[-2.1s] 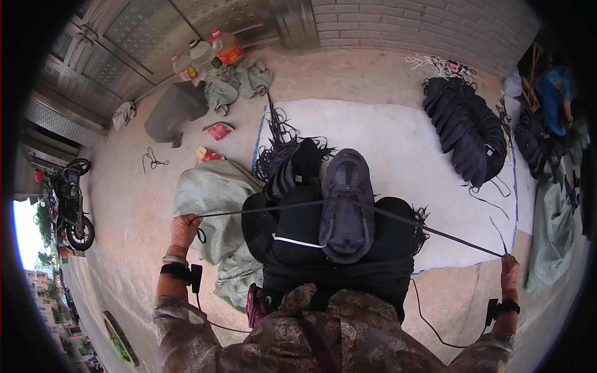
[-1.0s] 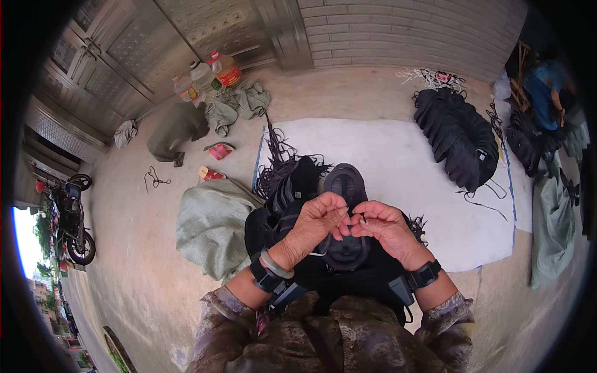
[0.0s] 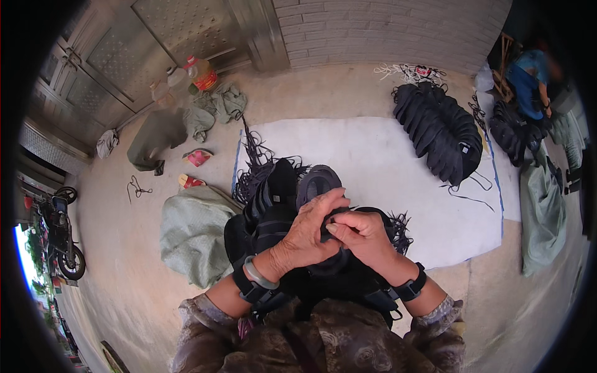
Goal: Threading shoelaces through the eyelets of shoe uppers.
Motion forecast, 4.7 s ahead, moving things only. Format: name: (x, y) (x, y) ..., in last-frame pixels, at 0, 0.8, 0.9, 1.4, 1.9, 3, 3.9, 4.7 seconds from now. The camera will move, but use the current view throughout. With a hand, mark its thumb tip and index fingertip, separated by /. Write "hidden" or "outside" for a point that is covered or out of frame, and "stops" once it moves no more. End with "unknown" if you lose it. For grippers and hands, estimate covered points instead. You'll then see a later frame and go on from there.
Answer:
black shoelace: (330, 222) (441, 270) (423, 260) (339, 248) (344, 261) (321, 215) (321, 214) (327, 216)
left hand: (340, 232)/(340, 196) (347, 336)/(347, 331) (352, 334)/(351, 329) (377, 317)/(381, 307) (384, 356)/(366, 344) (166, 240)/(173, 250) (215, 235)/(217, 229) (86, 217)/(89, 221)
right hand: (334, 223)/(332, 225) (490, 187)/(487, 192) (470, 182)/(467, 186) (335, 239)/(326, 224) (341, 249)/(323, 230) (449, 238)/(456, 242) (475, 237)/(475, 235) unknown

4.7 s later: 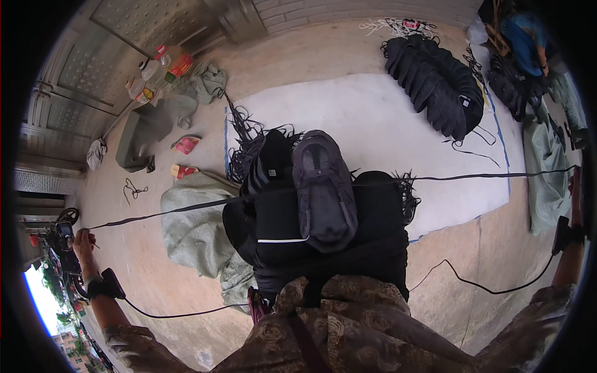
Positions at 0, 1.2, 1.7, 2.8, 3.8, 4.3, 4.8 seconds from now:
black shoelace: (323, 185) (315, 174) (315, 176) (316, 177) (306, 188) (316, 186) (351, 192)
left hand: (80, 244)/(84, 248) (287, 176)/(294, 184) (286, 186)/(295, 192) (298, 176)/(289, 180) (302, 199)/(294, 184) (301, 197)/(301, 182) (306, 186)/(297, 178)

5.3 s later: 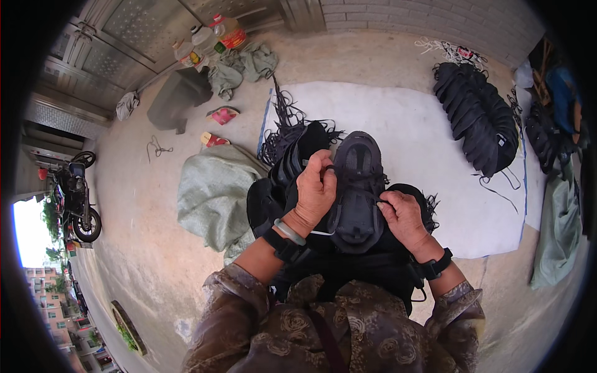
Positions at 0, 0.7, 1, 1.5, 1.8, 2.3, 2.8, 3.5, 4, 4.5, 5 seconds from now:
black shoelace: (359, 179) (364, 180) (361, 181) (374, 195) (372, 189) (375, 190) (319, 191) (352, 187) (366, 192) (358, 193) (347, 193)
left hand: (326, 170)/(327, 153) (345, 190)/(353, 176) (342, 184)/(342, 170) (344, 193)/(350, 171) (365, 190)/(366, 184) (369, 193)/(370, 187) (214, 213)/(213, 209) (324, 193)/(328, 178) (344, 206)/(356, 187) (343, 197)/(338, 191) (280, 221)/(277, 222)
right hand: (383, 206)/(384, 198) (393, 213)/(392, 204) (376, 192)/(373, 180) (400, 213)/(402, 214) (367, 209)/(380, 180) (383, 201)/(376, 184) (370, 208)/(388, 179) (388, 184)/(386, 178) (373, 188)/(376, 192) (370, 184)/(373, 184) (370, 184)/(374, 186)

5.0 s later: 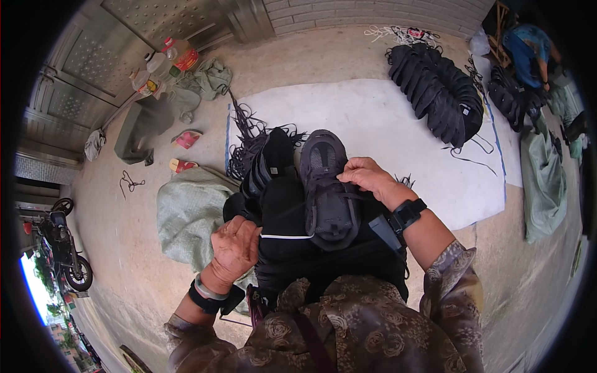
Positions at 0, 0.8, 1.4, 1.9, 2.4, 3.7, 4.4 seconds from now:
black shoelace: (317, 190) (322, 189) (338, 189) (332, 188) (322, 181) (326, 180) (319, 181)
left hand: (256, 231)/(254, 232) (227, 223)/(224, 219) unknown
right hand: (339, 177)/(344, 178) (376, 191)/(378, 188) (494, 187)/(493, 186) (429, 181)/(427, 195) (352, 171)/(351, 177) (350, 177)/(354, 175) (345, 184)/(357, 182)

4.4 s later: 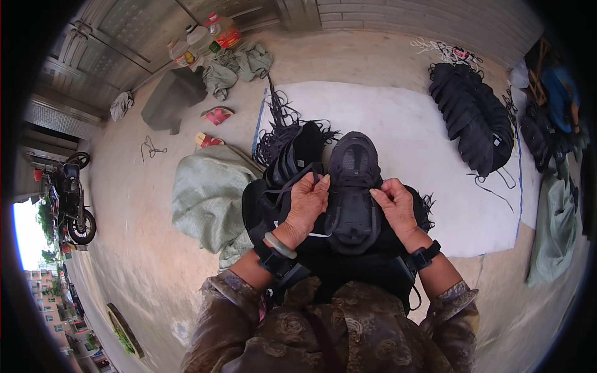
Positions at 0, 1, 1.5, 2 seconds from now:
black shoelace: (347, 184) (314, 177) (312, 182) (313, 185)
left hand: (328, 176)/(328, 186) (343, 181)/(335, 177) (343, 207)/(338, 179) (328, 199)/(334, 181)
right hand: (372, 191)/(384, 192) (357, 200)/(356, 196) (353, 199)/(354, 191) (345, 195)/(348, 192)

